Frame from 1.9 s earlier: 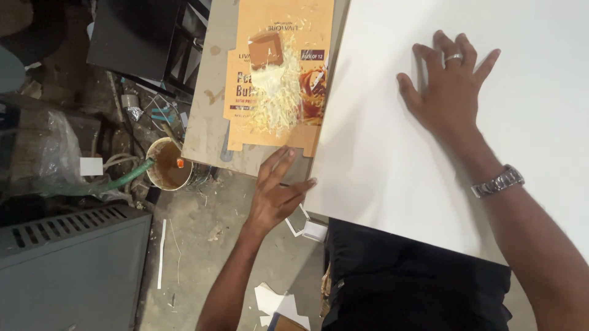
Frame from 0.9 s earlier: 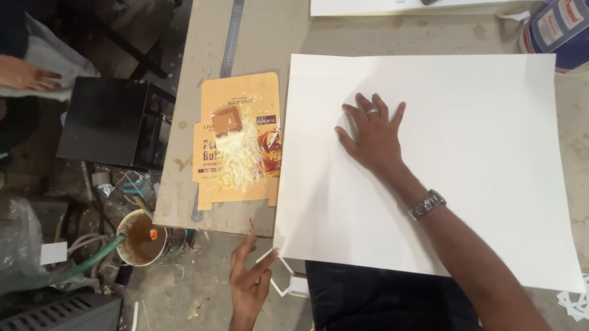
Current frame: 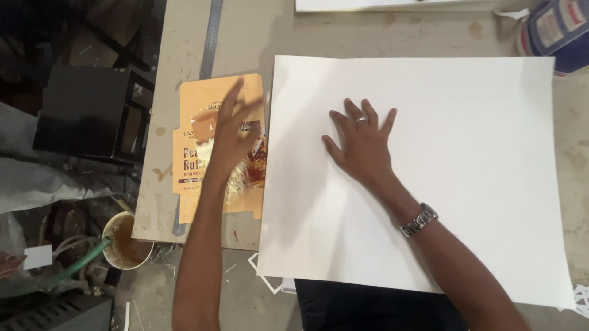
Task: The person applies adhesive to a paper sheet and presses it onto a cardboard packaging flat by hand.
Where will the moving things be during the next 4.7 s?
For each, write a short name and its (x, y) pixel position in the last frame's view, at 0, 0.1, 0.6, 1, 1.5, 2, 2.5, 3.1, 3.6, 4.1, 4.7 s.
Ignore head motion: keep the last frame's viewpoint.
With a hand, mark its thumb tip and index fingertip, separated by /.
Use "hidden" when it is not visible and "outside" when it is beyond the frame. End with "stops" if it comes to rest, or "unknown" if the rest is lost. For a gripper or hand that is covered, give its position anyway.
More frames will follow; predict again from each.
large white paper sheet: (412, 170) (412, 170) (412, 170) (412, 170) (412, 170) (412, 170) (412, 170) (406, 180) (403, 181) (406, 177) (381, 142)
left hand: (256, 129)/(264, 100) (258, 101)/(268, 73) (258, 90)/(276, 74) (258, 162)/(270, 151) (253, 282)/(262, 272) (349, 296)/(344, 254) (357, 296)/(357, 244) (353, 283)/(362, 258) (340, 273)/(349, 245) (364, 303)/(347, 244) (364, 291)/(352, 274)
right hand: (325, 140)/(335, 113) (325, 140)/(336, 114) (325, 142)/(335, 115) (327, 138)/(337, 113) (329, 142)/(338, 120) (344, 130)/(345, 124) (381, 278)/(371, 228) (387, 279)/(369, 240) (376, 291)/(369, 246) (386, 293)/(367, 247) (356, 247)/(335, 202)

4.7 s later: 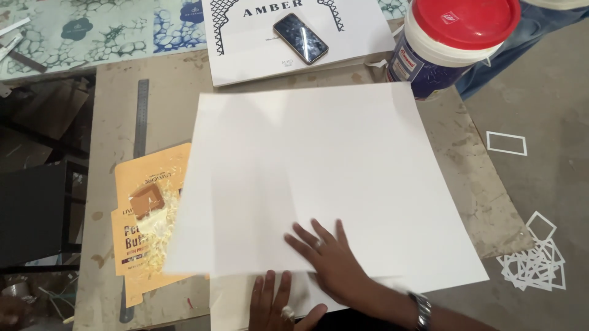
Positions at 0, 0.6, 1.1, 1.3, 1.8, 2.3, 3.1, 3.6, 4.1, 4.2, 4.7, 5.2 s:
large white paper sheet: (315, 175) (297, 73) (326, 41) (324, 42) (324, 43) hidden hidden hidden hidden hidden hidden hidden
large white paper sheet: (253, 299) (253, 299) (253, 299) (253, 299) (253, 299) (326, 198) (326, 210) (321, 215) (312, 213) (310, 215) stops
left hand: (327, 318)/(303, 299) (318, 302)/(279, 293) (325, 302)/(286, 275) (323, 298)/(293, 275) (324, 300)/(301, 281) (324, 301)/(299, 279) (326, 313)/(315, 283) outside/(230, 295) outside/(215, 287) outside/(214, 287) outside/(230, 284) outside/(220, 281)
right hand: (313, 276)/(284, 236) (288, 153)/(269, 133) (289, 81)/(289, 76) (288, 74)/(293, 69) (283, 74)/(290, 71) (266, 134)/(265, 118) (267, 134)/(266, 119) (276, 130)/(275, 110) (388, 110)/(399, 95) (390, 105)/(399, 99) (389, 90)/(408, 83) (383, 100)/(394, 89)

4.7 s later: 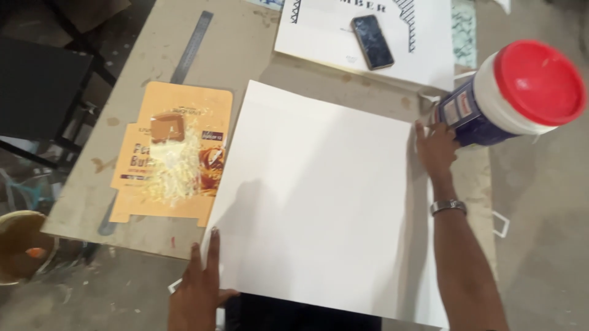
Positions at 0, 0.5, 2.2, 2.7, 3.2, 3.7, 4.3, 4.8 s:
left hand: (237, 295)/(215, 230) (219, 295)/(202, 224) unknown
right hand: (416, 125)/(432, 127) (404, 132)/(416, 127) (250, 181)/(262, 159) (250, 182)/(261, 159) (249, 183)/(260, 160) (253, 184)/(263, 161) stops

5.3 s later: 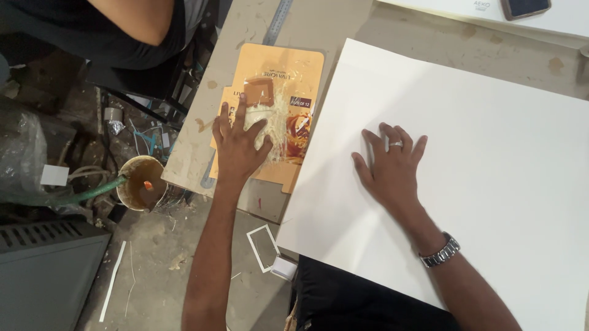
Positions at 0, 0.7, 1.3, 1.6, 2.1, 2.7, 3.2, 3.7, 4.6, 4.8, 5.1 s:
left hand: (266, 138)/(263, 122) (272, 170)/(270, 158) (259, 164)/(263, 151) (267, 182)/(266, 167) (255, 169)/(261, 152) (314, 96)/(322, 73) (347, 58)/(355, 46) (342, 64)/(349, 59) (334, 81)/(344, 75) (326, 104)/(336, 97) (314, 136)/(322, 132)

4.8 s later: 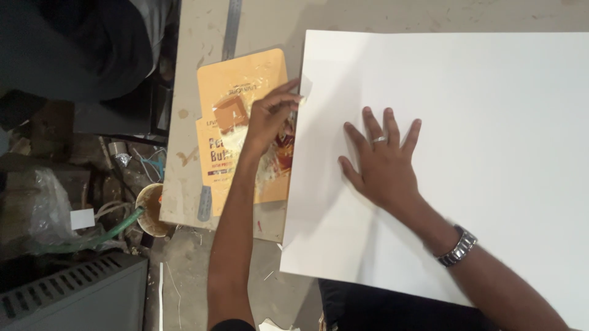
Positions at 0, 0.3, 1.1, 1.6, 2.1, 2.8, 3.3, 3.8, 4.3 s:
left hand: (292, 108)/(301, 97) (289, 146)/(296, 139) (284, 241)/(292, 238) (271, 248)/(282, 237) (283, 252)/(290, 253) (295, 57)/(288, 42) (286, 69)/(303, 57) (283, 165)/(296, 160) (281, 246)/(298, 251)
right hand: (342, 161)/(350, 125) (343, 158)/(351, 122) (347, 153)/(356, 121) (352, 152)/(357, 122) (352, 153)/(359, 124) (345, 155)/(355, 123) (341, 161)/(349, 129) (342, 159)/(350, 127) (351, 148)/(359, 114)

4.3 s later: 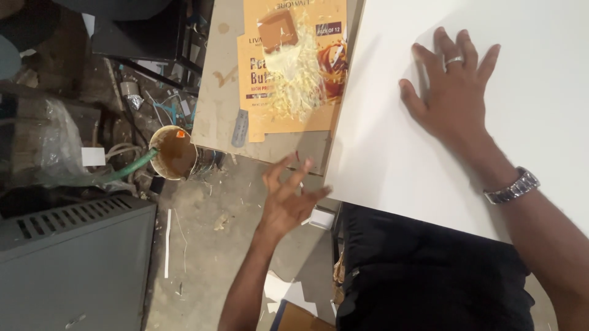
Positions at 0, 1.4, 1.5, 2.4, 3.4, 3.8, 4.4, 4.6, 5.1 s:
large white paper sheet: (483, 101) (482, 122) (477, 122) (475, 5) outside outside outside hidden hidden
large white paper sheet: hidden hidden hidden (488, 128) (488, 128) (488, 128) (488, 128) (499, 120) (499, 97)
left hand: (310, 187)/(329, 191) (388, 225)/(396, 174) (385, 231)/(398, 174) (421, 222)/(426, 198) (420, 210)/(399, 175) (417, 209)/(394, 174) (417, 206)/(396, 171) (424, 202)/(400, 164) (396, 178)/(367, 144)
right hand: (405, 83)/(419, 46) (435, 249)/(438, 188) (438, 241)/(434, 186) (484, 33)/outside outside outside outside outside (419, 71)/(424, 46)

